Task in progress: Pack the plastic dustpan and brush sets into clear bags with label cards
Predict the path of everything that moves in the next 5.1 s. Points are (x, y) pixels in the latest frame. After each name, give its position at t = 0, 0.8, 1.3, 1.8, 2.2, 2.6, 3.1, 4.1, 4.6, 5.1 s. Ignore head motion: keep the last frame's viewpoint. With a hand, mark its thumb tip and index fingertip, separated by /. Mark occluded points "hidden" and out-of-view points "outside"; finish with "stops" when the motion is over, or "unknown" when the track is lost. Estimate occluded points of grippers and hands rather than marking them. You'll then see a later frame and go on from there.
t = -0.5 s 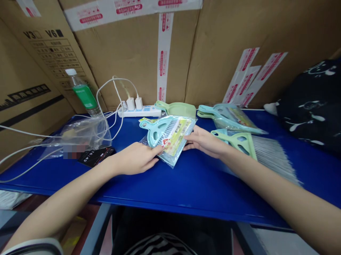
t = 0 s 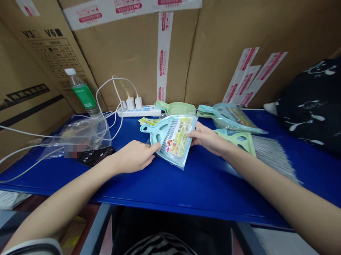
right hand: (183, 136)/(176, 124) (178, 138)/(178, 122) (178, 138)/(177, 122) (177, 137)/(175, 126) (177, 136)/(175, 127) (177, 137)/(174, 130) (177, 137)/(174, 131) (177, 138)/(174, 133) stops

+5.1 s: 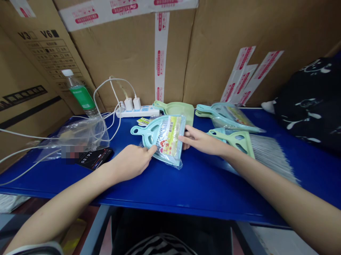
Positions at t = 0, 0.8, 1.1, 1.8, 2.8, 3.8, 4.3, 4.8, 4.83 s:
right hand: (175, 138)/(173, 134) (174, 139)/(172, 134) (174, 139)/(173, 135) (175, 139)/(172, 134) (176, 140)/(177, 118) stops

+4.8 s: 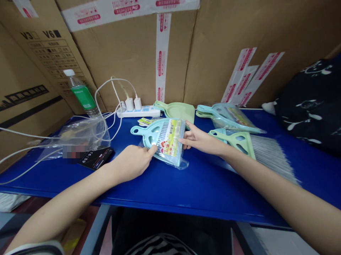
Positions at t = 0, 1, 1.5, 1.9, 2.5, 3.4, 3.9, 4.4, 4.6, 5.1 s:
blue dustpan and brush set in clear bag: (164, 139) (164, 139) (163, 139) (163, 139) (163, 138) (166, 147) stops
left hand: (147, 157)/(151, 154) (148, 157)/(150, 154) (148, 157)/(151, 153) (147, 157)/(150, 154) (148, 156)/(151, 154) (148, 149)/(143, 149) (154, 160)/(160, 160) (157, 165)/(168, 162) (154, 167)/(161, 165) (149, 167)/(145, 169)
right hand: (176, 140)/(176, 121) (177, 140)/(174, 125) (177, 140)/(173, 124) (176, 140)/(173, 121) (177, 134)/(182, 120) (181, 153)/(198, 145) (190, 155)/(198, 158) (188, 155)/(166, 160) (192, 154)/(173, 160) (205, 151)/(192, 158)

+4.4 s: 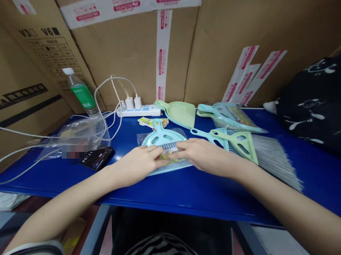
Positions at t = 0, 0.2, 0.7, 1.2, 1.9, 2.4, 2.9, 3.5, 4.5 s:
left hand: (157, 165)/(169, 162) (154, 167)/(162, 165) (149, 166)/(146, 169) (146, 160)/(150, 160) (154, 160)/(163, 156) (145, 161)/(153, 159) (134, 155)/(142, 162) (154, 160)/(165, 158) (136, 155)/(150, 159)
right hand: (189, 155)/(167, 159) (194, 154)/(174, 159) (206, 151)/(193, 158) (195, 154)/(197, 160) (195, 158)/(167, 159) (199, 157)/(182, 160) (204, 152)/(194, 159) (179, 160)/(171, 160) (193, 159)/(193, 165)

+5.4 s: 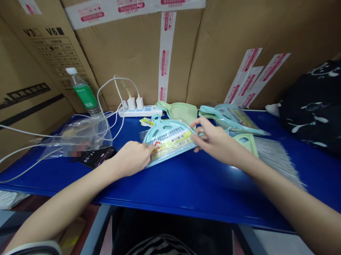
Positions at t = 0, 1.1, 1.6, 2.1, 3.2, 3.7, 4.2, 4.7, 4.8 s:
blue dustpan and brush set in clear bag: (168, 140) hidden hidden (237, 113) stops
green dustpan: (182, 112) (182, 112) (182, 112) (182, 112) (187, 112) (173, 146) (178, 158) (179, 163) (179, 161)
green brush with gray bristles: (254, 147) (254, 147) (254, 147) (254, 147) (262, 156) (231, 152) (197, 156) (193, 159) (193, 160)
left hand: (148, 154)/(147, 155) (165, 162)/(169, 157) (163, 161)/(164, 160) (162, 154)/(164, 152) (174, 116)/(175, 121) (169, 166)/(169, 167) (175, 170)/(171, 171) (158, 145)/(159, 146) (157, 144)/(159, 145)

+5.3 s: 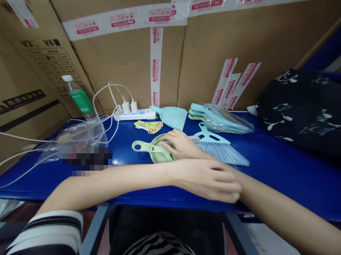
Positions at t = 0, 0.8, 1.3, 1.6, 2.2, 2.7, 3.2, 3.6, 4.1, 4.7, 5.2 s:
green dustpan: (164, 152) (164, 152) (164, 152) (164, 152) (164, 152) (164, 152) (172, 161) (171, 160) (168, 160) (168, 160) (172, 159)
green brush with gray bristles: (176, 152) (173, 151) (172, 151) (172, 151) (172, 151) (183, 163) (185, 159) (182, 155) (165, 154) stops
blue brush with blue bristles: (216, 142) (216, 142) (216, 142) (216, 142) (216, 142) (216, 142) (216, 142) (213, 151) (212, 151) (225, 149) (225, 149)
left hand: (229, 192)/(226, 192) (253, 196)/(261, 210) (258, 196)/(262, 212) (247, 191)/(268, 212) (248, 192)/(263, 212) (204, 151)/(223, 150) (155, 141)/(151, 141) (157, 155)/(161, 149) (140, 149)/(147, 147) (148, 145)/(153, 143) (151, 148)/(158, 144)
right hand: (160, 143)/(158, 143) (161, 141)/(160, 142) (162, 141)/(161, 142) (163, 141)/(161, 142) (164, 141)/(161, 143) (168, 139)/(164, 147) (171, 139)/(169, 138) (184, 134)/(182, 137) (192, 142)/(199, 143) (183, 143)/(180, 142) (162, 163)/(157, 142)

